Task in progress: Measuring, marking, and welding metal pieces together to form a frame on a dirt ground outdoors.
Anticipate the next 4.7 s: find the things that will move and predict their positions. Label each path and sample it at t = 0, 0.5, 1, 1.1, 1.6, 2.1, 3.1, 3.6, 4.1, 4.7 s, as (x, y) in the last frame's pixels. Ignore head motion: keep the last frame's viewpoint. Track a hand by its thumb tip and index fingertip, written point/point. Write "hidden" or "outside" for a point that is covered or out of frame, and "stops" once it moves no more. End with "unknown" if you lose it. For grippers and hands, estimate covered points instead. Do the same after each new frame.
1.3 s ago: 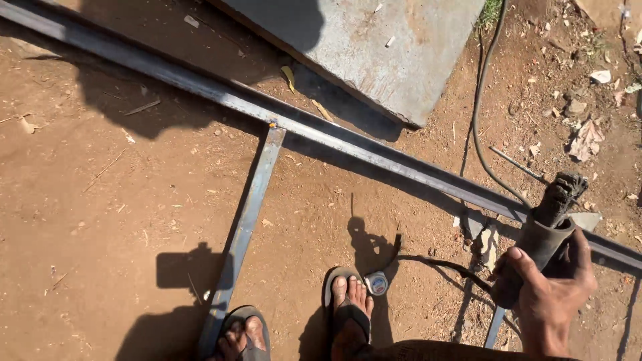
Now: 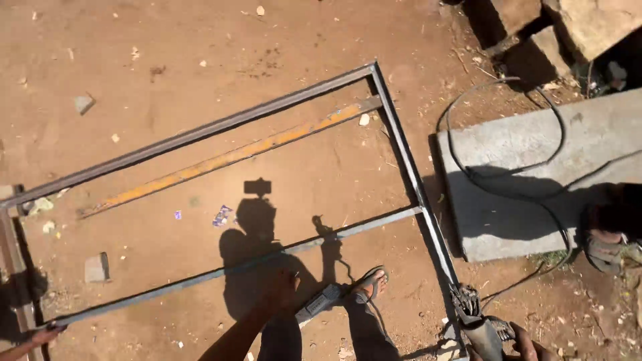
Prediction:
welding electrode holder with cable: hidden hidden outside outside (38, 270) (115, 233) stops
small blue tape measure: hidden hidden hidden hidden outside (81, 342) (97, 332) (95, 331) (80, 346) hidden
flat square stone tile: (96, 268) (96, 268) (96, 268) (96, 268) (96, 268) (96, 268) (121, 292) (89, 311) (67, 331) (62, 334)
left hand: (295, 276)/(291, 277) outside outside outside outside (92, 327)/(92, 320) (103, 322)/(99, 311) (100, 319)/(98, 310) (90, 335)/(93, 327) (79, 337)/(67, 340)

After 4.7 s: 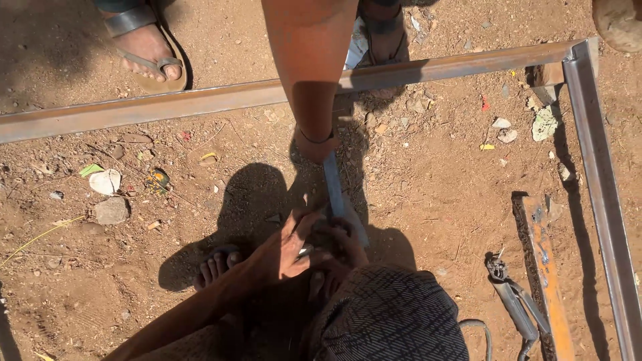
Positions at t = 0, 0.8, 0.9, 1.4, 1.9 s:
flat square stone tile: (350, 225) (334, 233) (332, 232) (386, 250) (367, 244)
left hand: (325, 253)/(319, 212) (333, 208)/(330, 199) (333, 212)/(328, 201) (350, 224)/(351, 221) (350, 221)/(348, 225)
right hand: (318, 254)/(313, 232) (377, 231)/(376, 230) (346, 244)/(353, 245) (377, 292)/(378, 287) (372, 280)/(361, 255)

